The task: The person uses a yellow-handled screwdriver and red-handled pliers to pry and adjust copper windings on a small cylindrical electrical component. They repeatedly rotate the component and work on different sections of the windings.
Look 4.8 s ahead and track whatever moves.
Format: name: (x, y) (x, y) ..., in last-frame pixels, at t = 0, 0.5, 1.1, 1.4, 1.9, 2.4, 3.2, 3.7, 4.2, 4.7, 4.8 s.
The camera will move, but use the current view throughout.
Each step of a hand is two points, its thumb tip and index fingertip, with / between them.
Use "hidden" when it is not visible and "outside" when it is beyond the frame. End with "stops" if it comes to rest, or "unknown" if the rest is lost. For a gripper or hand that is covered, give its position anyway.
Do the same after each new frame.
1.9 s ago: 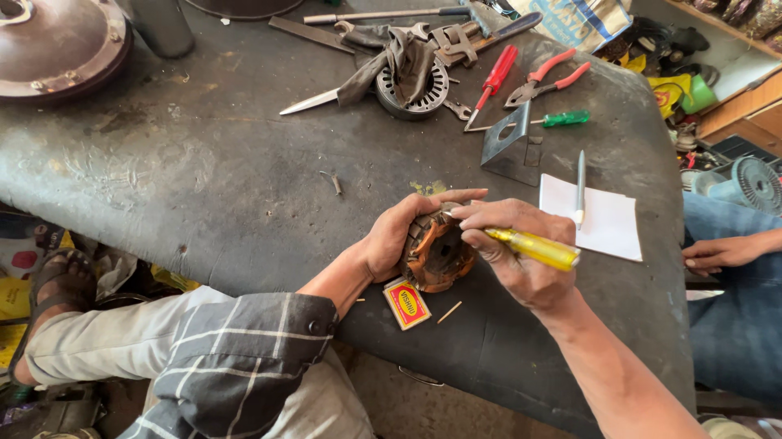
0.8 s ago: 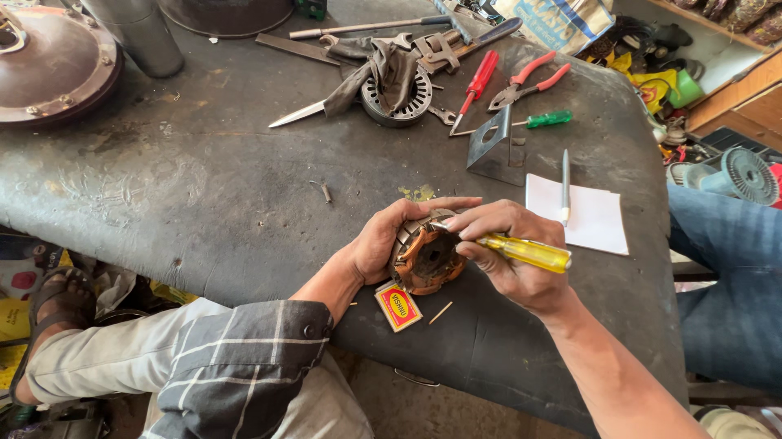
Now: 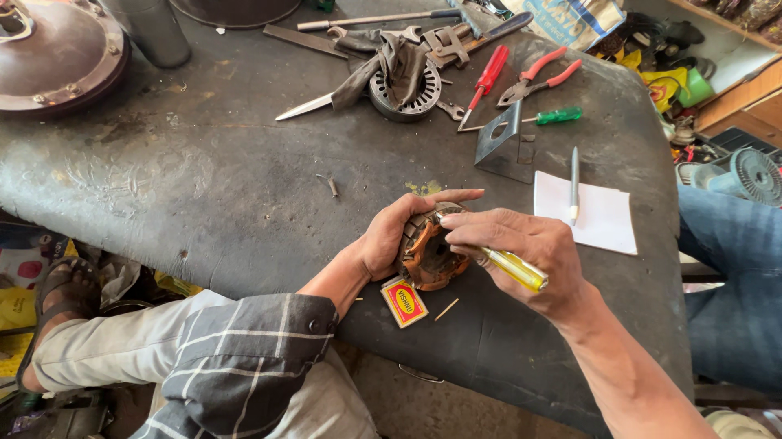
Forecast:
copper-wound motor stator: (434, 249) (434, 248) (437, 251) (435, 251) (436, 252) (440, 251) (436, 251) (437, 253) (436, 254) (444, 262) (449, 264)
yellow-handled screwdriver: (499, 257) (498, 266) (510, 252) (488, 283) (513, 249) (561, 277) (475, 256) (483, 242) (483, 248) (501, 258) (506, 260)
left hand: (429, 203)/(483, 196) (427, 200)/(482, 194) (428, 205)/(487, 201) (426, 205)/(485, 197) (431, 205)/(488, 202) (431, 206)/(490, 203) (434, 204)/(486, 203) (435, 204)/(475, 204) (440, 206)/(487, 201) (451, 228)/(488, 198) (457, 232)/(489, 196)
right hand: (462, 249)/(453, 237) (463, 247)/(454, 233) (471, 253)/(474, 231) (450, 266)/(454, 247) (477, 252)/(471, 228) (497, 247)/(501, 237) (458, 235)/(458, 224) (460, 223)/(468, 215) (459, 221)/(466, 215) (474, 241)/(481, 230) (479, 244)/(484, 234)

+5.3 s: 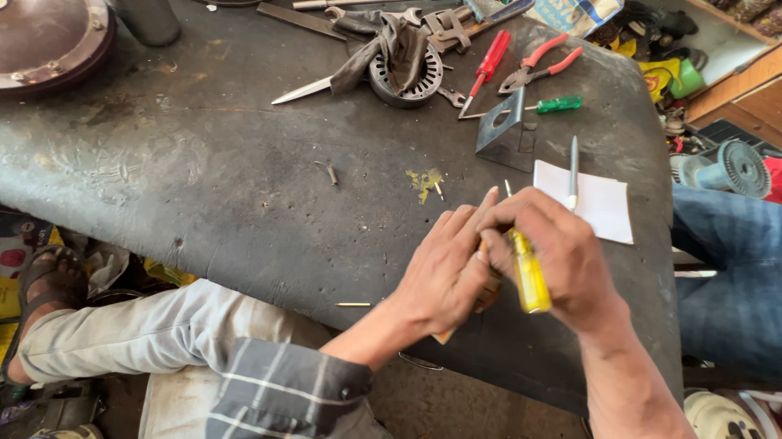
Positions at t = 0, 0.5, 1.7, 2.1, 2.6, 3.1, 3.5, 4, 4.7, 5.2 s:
copper-wound motor stator: (484, 278) (484, 258) (471, 279) (477, 276) (472, 271) (470, 269) (466, 270) (461, 266) (394, 241) (383, 240)
yellow-handled screwdriver: (524, 256) (553, 236) (537, 279) (536, 267) (529, 251) (528, 254) (529, 257) (525, 254) (461, 215) (461, 215)
left hand: (488, 254)/(486, 188) (502, 263)/(453, 180) (483, 291)/(445, 198) (491, 287)/(449, 193) (485, 277)/(448, 177) (482, 272)/(442, 168) (482, 274)/(436, 166) (479, 271)/(437, 163) (412, 248)/(328, 160) (397, 248)/(318, 161)
right hand: (487, 236)/(495, 224) (511, 243)/(510, 214) (495, 275)/(499, 237) (499, 260)/(501, 235) (491, 247)/(500, 233) (489, 244)/(510, 237) (487, 244)/(513, 241) (488, 234)/(508, 249) (512, 209)/(499, 194) (569, 78)/(538, 34)

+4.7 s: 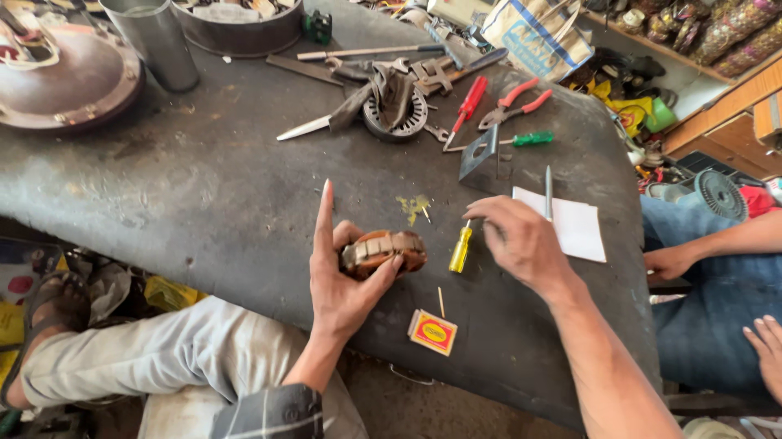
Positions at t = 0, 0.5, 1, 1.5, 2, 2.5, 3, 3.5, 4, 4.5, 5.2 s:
copper-wound motor stator: (382, 254) (372, 253) (368, 252) (367, 264) (371, 293) (371, 305) stops
red-handled pliers: (507, 109) (500, 105) (505, 105) (582, 186) (457, 387) (401, 395) (402, 395) (412, 394) (409, 394) (410, 389) (459, 355)
left hand: (398, 260)/(325, 184) (385, 260)/(317, 186) (382, 256)/(316, 181) (382, 268)/(319, 184) (380, 314)/(344, 218) (376, 332)/(351, 233) (375, 333)/(347, 230) (378, 335)/(347, 229) (375, 334)/(349, 228) (365, 331)/(350, 226) (383, 337)/(353, 229)
right hand: (488, 228)/(476, 214) (536, 116)/(506, 80) (503, 97)/(499, 84) (606, 200)/(563, 185) outside/(469, 430) outside/(399, 432) outside outside outside outside (490, 404)/(469, 364)

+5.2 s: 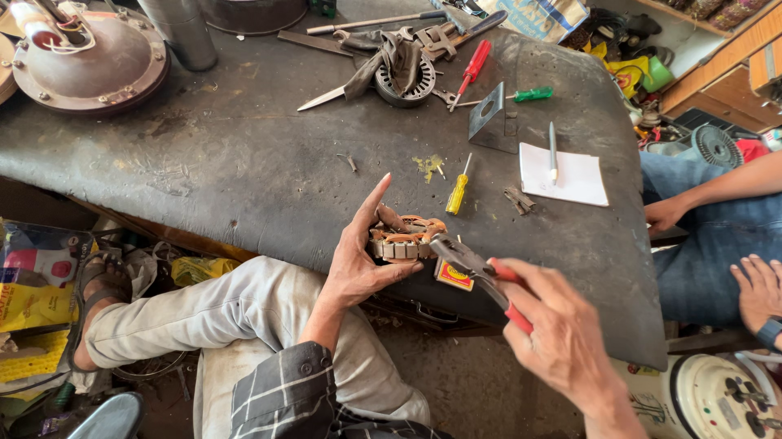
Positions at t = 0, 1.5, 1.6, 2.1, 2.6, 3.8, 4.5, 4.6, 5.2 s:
copper-wound motor stator: (407, 240) (405, 225) (407, 218) (414, 202) (411, 202) (410, 205) (408, 236) stops
red-handled pliers: (486, 276) (480, 222) (480, 212) (484, 183) (477, 193) (477, 192) (441, 315) (441, 306) (436, 306)
left hand: (420, 268)/(388, 176) (426, 238)/(384, 151) (428, 229)/(387, 147) (432, 204)/(393, 127) (436, 207)/(390, 121) (431, 212)/(385, 122) (416, 246)/(397, 169) stops
right hand: (514, 317)/(495, 286) (502, 232)/(497, 225) (493, 219)/(490, 210) (492, 183)/(493, 178) (493, 207)/(483, 195) (497, 211)/(487, 192) (472, 376)/(447, 362) (467, 369)/(447, 354) (462, 367)/(450, 355)

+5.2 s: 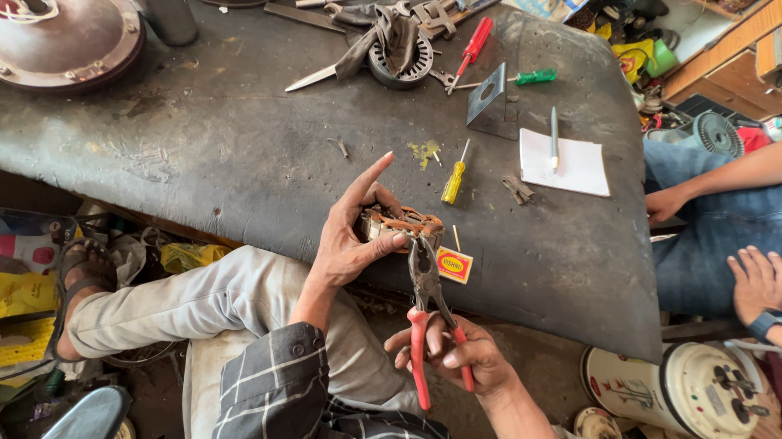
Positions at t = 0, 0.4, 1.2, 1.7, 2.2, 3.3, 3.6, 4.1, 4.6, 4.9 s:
red-handled pliers: (429, 301) (429, 299) (422, 301) (410, 292) (466, 288) (499, 207) stops
left hand: (409, 242)/(387, 153) (406, 241)/(385, 154) (406, 235)/(378, 148) (404, 230)/(376, 147) (399, 222)/(374, 146) (404, 239)/(385, 154) (401, 238)/(383, 154) (392, 229)/(373, 152) stops
right hand: (455, 364)/(442, 351) (445, 355)/(441, 348) (423, 344)/(418, 342) (424, 335)/(412, 310) (459, 313)/(452, 304) (468, 251)/(454, 230) (469, 235)/(461, 214) (410, 257)/(420, 214) (420, 233)/(410, 216) (421, 234)/(420, 221)

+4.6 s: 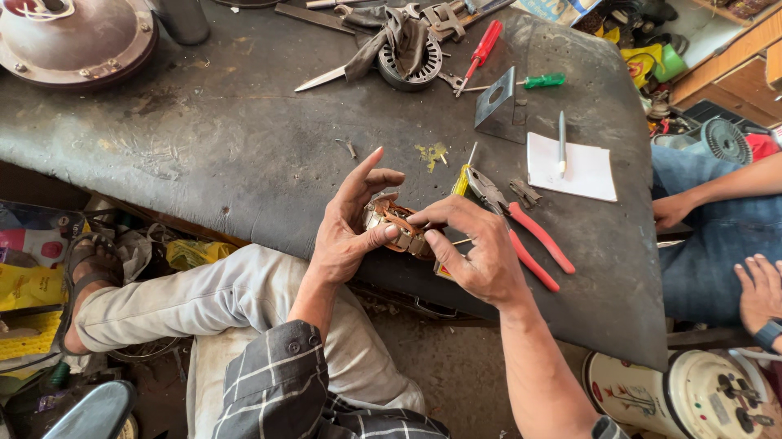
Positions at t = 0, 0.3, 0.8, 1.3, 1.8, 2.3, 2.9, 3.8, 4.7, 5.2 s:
copper-wound motor stator: (403, 228) (403, 228) (404, 225) (407, 194) (413, 184) (412, 184) stops
yellow-handled screwdriver: (464, 176) (464, 176) (464, 176) (464, 176) (464, 176) (463, 177) (473, 141) (488, 162) (478, 151) (449, 183)
left hand: (400, 234)/(379, 151) (400, 234)/(379, 150) (399, 224)/(379, 152) (408, 205)/(385, 150) (401, 189)/(373, 138) (397, 192)/(368, 141) (392, 188)/(368, 137) (397, 189)/(373, 140) (402, 194)/(374, 140) (409, 163)/(375, 126)
right hand: (428, 235)/(418, 218) (428, 237)/(427, 223) (411, 262)/(421, 214) (428, 196)/(434, 167) (436, 177)/(441, 148) (478, 187)/(466, 167) (477, 159)/(469, 135) (458, 180)/(468, 170) (464, 168)/(469, 167) (449, 212)/(454, 219)

